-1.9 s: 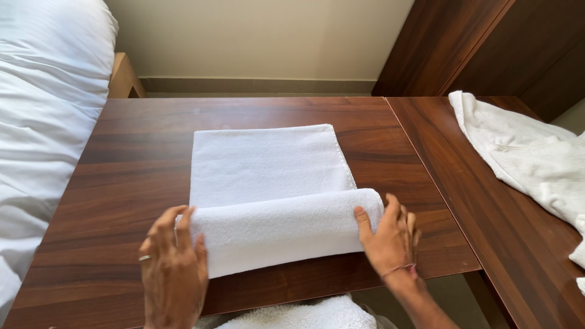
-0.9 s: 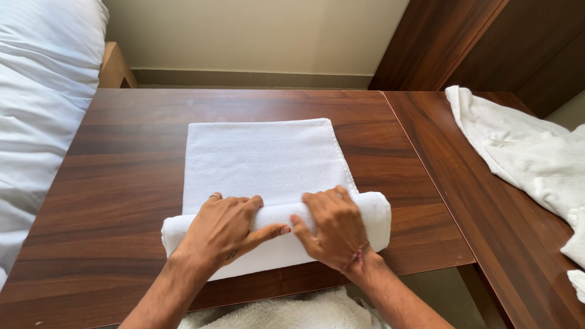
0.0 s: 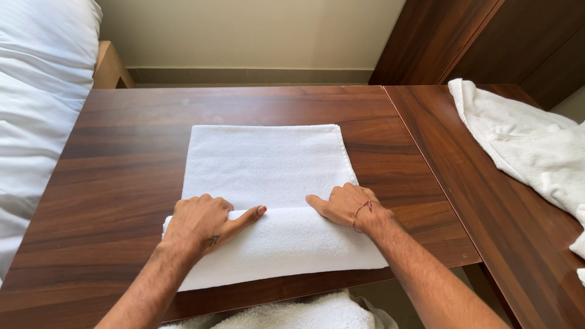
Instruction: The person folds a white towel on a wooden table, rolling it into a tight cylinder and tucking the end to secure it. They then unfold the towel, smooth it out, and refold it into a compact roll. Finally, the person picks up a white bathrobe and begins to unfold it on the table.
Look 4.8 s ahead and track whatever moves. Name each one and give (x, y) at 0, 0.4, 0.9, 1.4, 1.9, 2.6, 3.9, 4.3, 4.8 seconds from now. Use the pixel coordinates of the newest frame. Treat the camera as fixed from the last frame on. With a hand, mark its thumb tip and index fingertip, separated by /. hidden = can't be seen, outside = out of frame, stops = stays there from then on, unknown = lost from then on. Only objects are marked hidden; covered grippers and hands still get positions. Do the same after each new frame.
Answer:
white towel: (274, 210) (278, 211) (273, 207) (267, 198) (266, 195) (265, 198) (257, 180) (260, 175) (253, 187)
left hand: (260, 213)/(222, 238) (236, 215)/(193, 234) (255, 236)/(254, 213) (233, 288)/(247, 210) (208, 275)/(241, 213) (171, 261)/(215, 216) (179, 233)/(205, 194) (176, 230)/(208, 188) (194, 258)/(192, 206)
right hand: (310, 197)/(338, 221) (324, 188)/(347, 220) (282, 256)/(292, 219) (346, 224)/(305, 184) (353, 227)/(318, 179) (348, 236)/(325, 186) (332, 223)/(307, 167) (332, 218)/(309, 165) (339, 213)/(316, 176)

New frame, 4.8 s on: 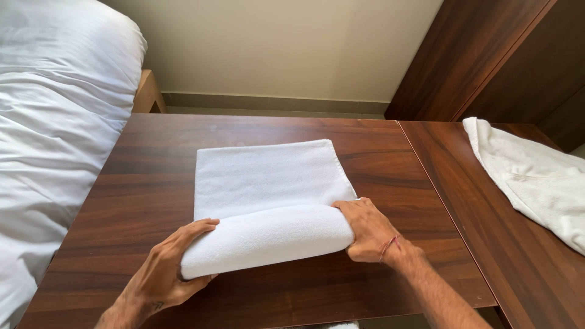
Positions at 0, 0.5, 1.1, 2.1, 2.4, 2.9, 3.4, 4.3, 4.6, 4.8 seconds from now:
white towel: (272, 212) (281, 219) (280, 213) (279, 209) (277, 209) (271, 215) (287, 219) (280, 214) (280, 211) (281, 209)
left hand: (212, 278)/(215, 226) (207, 236)/(204, 234) (207, 209)/(206, 221) (210, 193)/(199, 226) (208, 192)/(175, 197) (207, 249)/(204, 198) (217, 208)/(213, 213) (245, 198)/(233, 181) (287, 248)/(263, 178) (284, 248)/(273, 179)
right hand: (355, 244)/(334, 205) (356, 250)/(348, 226) (363, 207)/(359, 221) (304, 239)/(321, 189) (316, 238)/(318, 190) (319, 237)/(323, 209) (328, 220)/(334, 210) (299, 233)/(316, 182) (292, 181)/(307, 180) (294, 183)/(307, 178)

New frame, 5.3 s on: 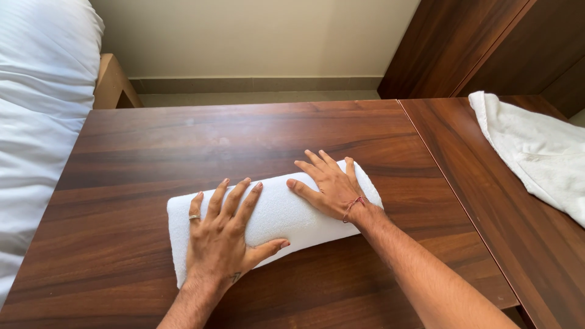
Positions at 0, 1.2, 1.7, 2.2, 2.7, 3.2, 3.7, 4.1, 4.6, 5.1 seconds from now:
white towel: (274, 219) (276, 217) (276, 217) (278, 214) (291, 220) (300, 229) (299, 228) (297, 239) (298, 242) (304, 230)
left hand: (286, 252)/(259, 190) (232, 287)/(232, 191) (214, 277)/(225, 198) (242, 279)/(239, 191) (210, 267)/(228, 193) (234, 238)/(227, 192) (226, 226)/(236, 190) (225, 243)/(238, 216) (216, 260)/(244, 232) (217, 257)/(251, 215)
right hand: (290, 188)/(301, 166) (325, 252)/(312, 182) (360, 224)/(334, 180) (339, 246)/(318, 172) (371, 230)/(336, 186) (387, 231)/(360, 185) (366, 223)/(350, 184) (316, 246)/(324, 192) (332, 264)/(341, 193) (365, 232)/(356, 199)

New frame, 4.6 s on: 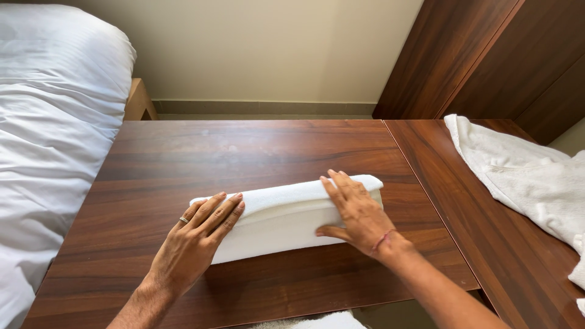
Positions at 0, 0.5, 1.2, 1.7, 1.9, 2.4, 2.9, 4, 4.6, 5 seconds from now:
white towel: (287, 218) (293, 210) (280, 204) (284, 194) (283, 200) (283, 207) (280, 208) (282, 194) (276, 197) (280, 198)
left hand: (220, 231)/(243, 207) (221, 231)/(250, 195) (232, 243)/(237, 173) (215, 224)/(235, 169) (205, 222)/(241, 185) (207, 250)/(250, 209) (209, 266)/(233, 229) (203, 222)/(249, 216) (215, 226)/(186, 187) (213, 230)/(195, 205)
right hand: (315, 237)/(323, 178) (346, 215)/(336, 185) (332, 231)/(321, 177) (332, 198)/(325, 169) (343, 197)/(328, 179) (361, 213)/(324, 195) (372, 228)/(325, 196) (346, 218)/(321, 172) (342, 234)/(323, 171) (339, 229)/(374, 172)

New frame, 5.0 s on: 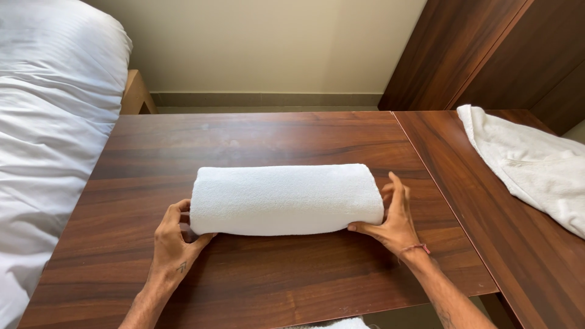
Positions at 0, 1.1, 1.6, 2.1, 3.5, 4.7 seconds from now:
white towel: (284, 199) (285, 201) (286, 202) (285, 203) (282, 203) (501, 233)
left hand: (215, 232)/(196, 207) (200, 236)/(200, 221) (206, 240)/(197, 224) (211, 240)/(187, 215) (253, 245)/(255, 171) (269, 233)/(257, 208)
right hand: (347, 231)/(383, 171) (354, 235)/(374, 190) (300, 236)/(300, 178) (299, 234)/(297, 186) (303, 239)/(297, 172) (494, 271)/(541, 234)

